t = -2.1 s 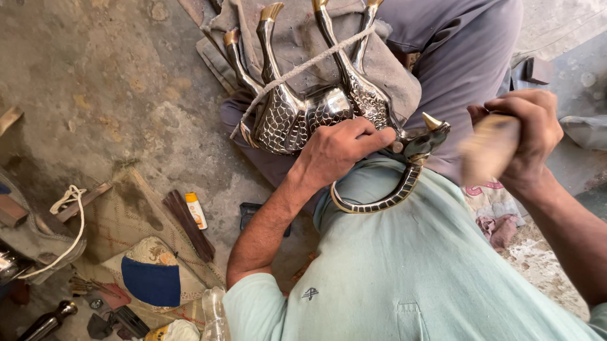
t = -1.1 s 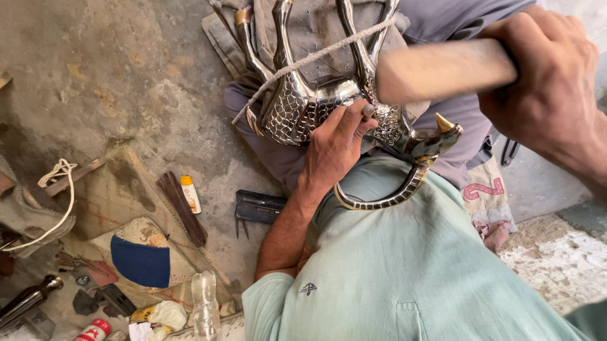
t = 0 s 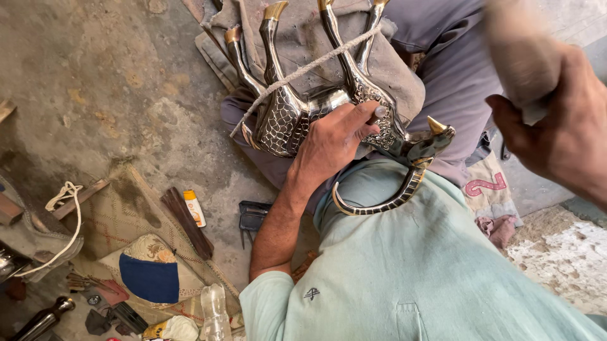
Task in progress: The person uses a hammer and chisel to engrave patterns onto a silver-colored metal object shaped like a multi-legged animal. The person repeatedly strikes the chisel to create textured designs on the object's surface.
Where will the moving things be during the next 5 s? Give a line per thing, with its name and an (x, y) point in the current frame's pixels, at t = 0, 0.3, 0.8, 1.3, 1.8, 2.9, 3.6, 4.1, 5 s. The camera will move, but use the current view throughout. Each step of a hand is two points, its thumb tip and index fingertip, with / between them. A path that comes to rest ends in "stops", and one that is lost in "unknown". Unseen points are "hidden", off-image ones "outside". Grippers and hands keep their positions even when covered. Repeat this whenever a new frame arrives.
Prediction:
wooden mallet stick: (522, 57) (450, 96) (497, 91) (502, 70) (492, 74) (455, 85) (471, 53) (440, 79) (454, 70)
small metal chisel: (379, 113) (371, 122) (374, 125) (376, 127) (374, 131) (372, 121) (358, 109) (368, 120) (369, 112)
left hand: (376, 129)/(379, 101) (380, 128)/(377, 108) (381, 133)/(375, 113) (382, 132)/(379, 113) (380, 135)/(376, 118) (381, 130)/(379, 109) (373, 121)/(362, 100) (379, 127)/(372, 97) (378, 125)/(368, 98)
right hand: (497, 102)/(539, 46) (521, 101)/(509, 66) (526, 89)/(534, 53) (502, 88)/(513, 51) (525, 82)/(516, 51) (523, 82)/(513, 60) (510, 87)/(516, 41) (532, 56)/(503, 28) (512, 62)/(493, 40)

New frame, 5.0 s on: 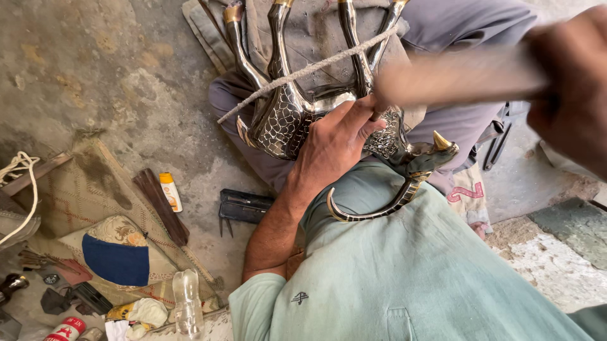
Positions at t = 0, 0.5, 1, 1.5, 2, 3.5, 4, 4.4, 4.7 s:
wooden mallet stick: (469, 76) (481, 67) (466, 80) (486, 74) (443, 73) (441, 92) (439, 114) (508, 35) (555, 41)
small metal chisel: (377, 110) (379, 104) (376, 114) (361, 105) (364, 117) hidden (340, 112) (384, 103) (386, 105)
left hand: (385, 125)/(380, 95) (384, 123)/(380, 93) (384, 123)/(381, 90) (378, 117)/(367, 100) (380, 124)/(366, 109) (381, 128)/(371, 113) (370, 120)/(362, 106) (389, 122)/(386, 90) (388, 122)/(386, 96)
right hand: (530, 76)/(517, 50) (534, 82)/(515, 53) (551, 83)/(521, 51) (548, 86)/(525, 49) (537, 82)/(514, 45) (528, 88)/(505, 53) (528, 107)/(515, 74) (567, 98)/(566, 25) (569, 98)/(555, 39)

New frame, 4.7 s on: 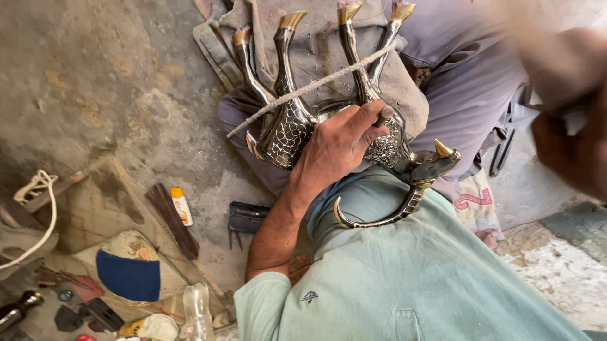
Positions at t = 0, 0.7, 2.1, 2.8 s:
wooden mallet stick: (541, 52) (489, 66) (483, 89) (496, 51)
small metal chisel: (385, 115) (383, 113) (367, 103) (382, 107)
left hand: (387, 131)/(385, 107) (389, 132)/(388, 100) (384, 118)/(378, 94) (388, 125)/(380, 101)
right hand: (560, 105)/(539, 50) (557, 85)/(528, 36) (559, 98)/(530, 58) (564, 82)/(527, 37)

